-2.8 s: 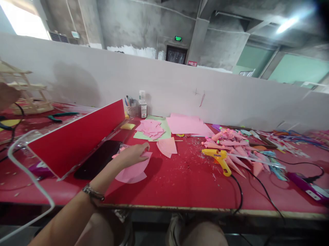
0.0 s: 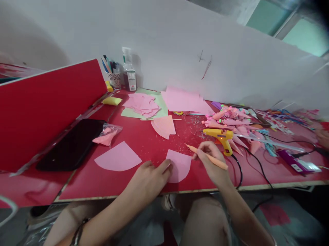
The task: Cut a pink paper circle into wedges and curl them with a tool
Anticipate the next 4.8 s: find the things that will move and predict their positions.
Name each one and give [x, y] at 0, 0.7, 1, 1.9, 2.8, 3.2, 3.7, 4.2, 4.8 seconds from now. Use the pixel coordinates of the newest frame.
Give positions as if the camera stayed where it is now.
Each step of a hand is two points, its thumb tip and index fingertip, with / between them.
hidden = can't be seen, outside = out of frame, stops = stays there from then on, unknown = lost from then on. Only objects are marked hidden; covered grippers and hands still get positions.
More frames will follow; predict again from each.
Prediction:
orange marker pen: [208, 157] [185, 159] [186, 160] [186, 165] [194, 166] [185, 171] [193, 167] [191, 175] [188, 176]
left hand: [160, 175]/[169, 170] [157, 179]/[169, 167] [158, 178]/[169, 168] [161, 181]/[168, 174] [162, 183]/[169, 177] [166, 192]/[171, 182] [166, 191]/[172, 181] [168, 195]/[172, 188] [172, 195]/[174, 187]
right hand: [198, 150]/[200, 150] [175, 161]/[176, 159] [176, 161]/[176, 159] [175, 167]/[174, 165] [183, 164]/[182, 162] [175, 171]/[174, 170] [183, 167]/[182, 165] [181, 173]/[180, 171] [177, 176]/[176, 176]

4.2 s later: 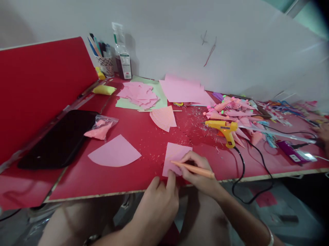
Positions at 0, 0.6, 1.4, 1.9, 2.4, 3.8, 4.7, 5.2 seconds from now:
orange marker pen: [194, 169] [191, 170] [192, 176] [189, 176] [210, 160] [195, 177] [193, 182] [190, 183]
left hand: [170, 190]/[174, 182] [174, 190]/[176, 181] [171, 198]/[173, 184] [171, 197]/[174, 184] [172, 194]/[173, 184] [150, 185]/[158, 178] stops
right hand: [183, 167]/[182, 165] [180, 170]/[179, 170] [180, 175]/[179, 174] [176, 176]/[177, 176] [197, 157]/[198, 157] [182, 173]/[180, 175] [179, 178]/[179, 180] [177, 180]/[177, 182]

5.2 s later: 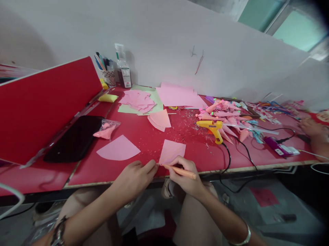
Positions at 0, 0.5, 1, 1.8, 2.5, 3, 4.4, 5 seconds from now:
pink paper wedge: [172, 152] [172, 152] [173, 152] [172, 152] [173, 150] [167, 142] stops
orange marker pen: [180, 171] [201, 164] [184, 174] [204, 163] [192, 151] [179, 134] [174, 133] [177, 131]
left hand: [147, 174]/[154, 169] [147, 173]/[155, 167] [148, 173]/[155, 169] [148, 172]/[156, 166] [161, 178]/[164, 160] [165, 173]/[161, 157] [163, 158]/[165, 153] [162, 158]/[165, 152]
right hand: [170, 169]/[169, 171] [191, 161]/[191, 160] [173, 171]/[172, 172] [195, 160]/[193, 157] [184, 148]/[178, 141] [172, 132]/[167, 129] [167, 131]/[168, 135] [170, 129]/[172, 134]

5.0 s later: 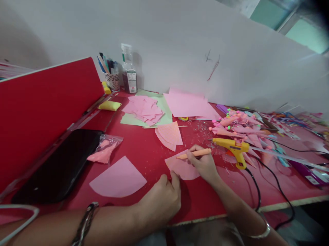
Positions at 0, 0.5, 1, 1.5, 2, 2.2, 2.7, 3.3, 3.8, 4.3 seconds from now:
orange marker pen: [194, 154] [208, 148] [188, 161] [197, 154] [206, 149] [195, 158] [191, 162] [203, 151] [210, 150] [192, 158]
left hand: [175, 192]/[178, 181] [178, 192]/[179, 179] [176, 193]/[180, 180] [176, 193]/[180, 179] [177, 194]/[182, 178] [179, 195]/[182, 181] [180, 197]/[180, 185] [179, 196]/[181, 185] [182, 193]/[180, 177] [177, 195]/[183, 182]
right hand: [186, 151]/[188, 158] [200, 144]/[201, 151] [179, 160]/[180, 166] [189, 151]/[192, 158] [198, 146]/[198, 151] [187, 155]/[189, 160] [182, 161]/[184, 165] [195, 149]/[198, 156] [201, 146]/[200, 151] [185, 157]/[186, 161]

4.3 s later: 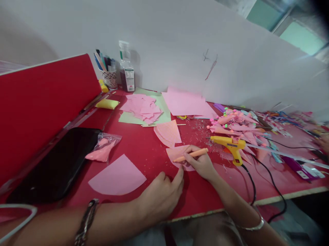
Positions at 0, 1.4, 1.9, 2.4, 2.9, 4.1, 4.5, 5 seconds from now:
orange marker pen: [191, 155] [192, 154] [194, 155] [200, 150] [211, 145] [192, 158] [201, 148] [208, 148]
right hand: [184, 154]/[185, 158] [185, 154]/[186, 158] [186, 155]/[188, 160] [193, 149]/[195, 155] [204, 143]/[206, 150] [181, 157]/[185, 162] [190, 146]/[193, 152] [196, 145]/[198, 151]

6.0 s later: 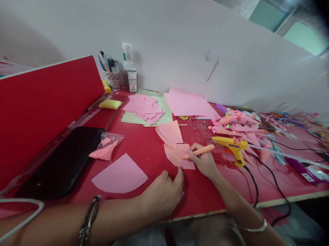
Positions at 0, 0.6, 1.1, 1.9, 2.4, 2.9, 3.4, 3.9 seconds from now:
orange marker pen: [198, 152] [205, 150] [198, 155] [199, 149] [206, 145] [204, 145] [206, 146] [201, 154]
left hand: [181, 192]/[182, 180] [180, 190]/[183, 178] [176, 186]/[172, 169] [177, 185]/[173, 168] [177, 185]/[173, 167] [177, 184]/[172, 165] [177, 184]/[172, 165] [178, 185]/[176, 166]
right hand: [188, 151]/[192, 156] [194, 146]/[197, 153] [188, 156]/[192, 160] [189, 150]/[193, 155] [197, 142]/[198, 147] [195, 142]/[195, 147] [197, 142]/[196, 146] [191, 153]/[194, 159]

